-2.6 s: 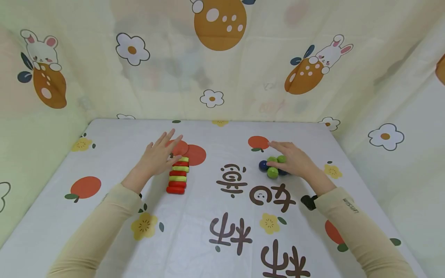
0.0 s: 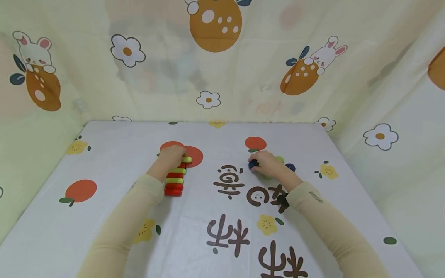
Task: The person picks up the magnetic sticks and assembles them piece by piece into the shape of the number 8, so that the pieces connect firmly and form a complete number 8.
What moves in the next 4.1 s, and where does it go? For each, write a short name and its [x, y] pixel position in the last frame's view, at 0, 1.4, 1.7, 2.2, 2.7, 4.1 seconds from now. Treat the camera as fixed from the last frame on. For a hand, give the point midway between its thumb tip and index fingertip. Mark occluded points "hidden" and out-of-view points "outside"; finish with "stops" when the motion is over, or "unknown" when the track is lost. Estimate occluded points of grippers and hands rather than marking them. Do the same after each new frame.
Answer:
yellow-green magnetic stick: [186, 160] [211, 161] [214, 162] [217, 163] [218, 164] [203, 164]
dark blue magnetic ball: [253, 164] [233, 164] [229, 163] [227, 163] [227, 164] [209, 162]
left hand: [194, 160] [217, 159] [220, 159] [223, 160] [226, 161] [214, 160]
right hand: [256, 165] [239, 161] [236, 161] [234, 161] [234, 161] [249, 157]

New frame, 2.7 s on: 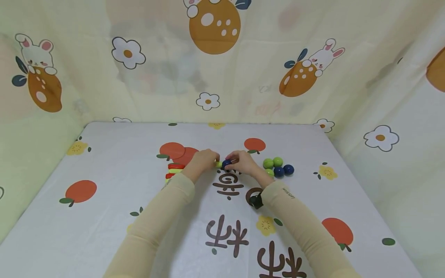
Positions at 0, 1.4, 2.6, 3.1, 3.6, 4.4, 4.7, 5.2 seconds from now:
yellow-green magnetic stick: [218, 164] [203, 165] [212, 172] [216, 167] [217, 169] [215, 169] [215, 168] [215, 165]
dark blue magnetic ball: [226, 164] [208, 163] [207, 161] [206, 161] [207, 162] [204, 164] stops
green magnetic ball: [269, 173] [269, 173] [269, 173] [268, 175] [266, 176] [259, 176] [255, 175] [246, 171]
left hand: [225, 162] [213, 161] stops
right hand: [233, 162] [248, 158] [268, 165] [269, 168] [268, 170] [265, 173] [261, 172] [253, 169]

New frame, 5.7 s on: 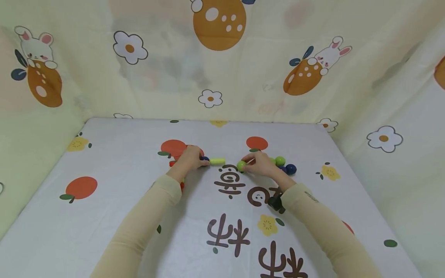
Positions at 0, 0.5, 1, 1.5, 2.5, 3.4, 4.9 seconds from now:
green magnetic ball: [241, 166] [237, 162] [231, 159] stops
left hand: [214, 161] [215, 158] [215, 159] [214, 159] [213, 158] [198, 158] [187, 162]
right hand: [248, 164] [245, 160] [239, 157] stops

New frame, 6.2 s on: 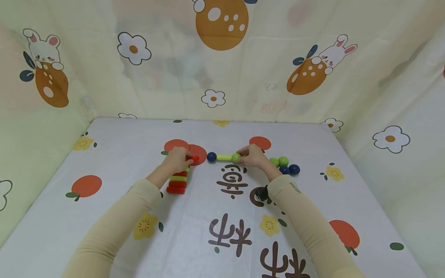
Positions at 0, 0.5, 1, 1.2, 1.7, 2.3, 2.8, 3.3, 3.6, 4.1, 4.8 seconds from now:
red magnetic stick: [193, 159] [199, 162] [206, 170] [208, 170] stops
left hand: [201, 159] [208, 164] [215, 170] [216, 170] [218, 168] [217, 166] [217, 159] [223, 155] stops
right hand: [244, 156] [244, 156] [244, 156] [244, 156] [244, 156] [244, 156] [244, 156] [244, 156] [243, 156] [245, 155] [262, 156]

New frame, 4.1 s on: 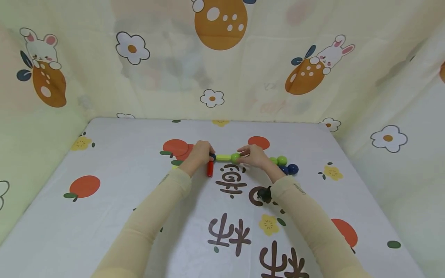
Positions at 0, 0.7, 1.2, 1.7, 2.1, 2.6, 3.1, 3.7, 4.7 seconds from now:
green magnetic ball: [274, 161] [272, 161] [271, 162] [271, 163] [270, 165] [264, 166] [248, 171] [231, 176] [210, 179]
right hand: [244, 155] [261, 155] [275, 158] [277, 159] [274, 160] [269, 164] [256, 169] [239, 173] [220, 177]

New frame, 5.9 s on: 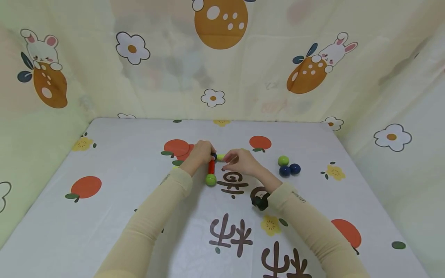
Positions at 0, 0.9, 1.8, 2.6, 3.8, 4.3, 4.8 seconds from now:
yellow-green magnetic stick: [175, 168] [175, 168] [175, 168] [175, 168] [182, 168] [183, 163] [193, 161]
left hand: [223, 154] [223, 154] [223, 155] [209, 154] [189, 168] [188, 164] [199, 162]
right hand: [231, 163] [244, 154] stops

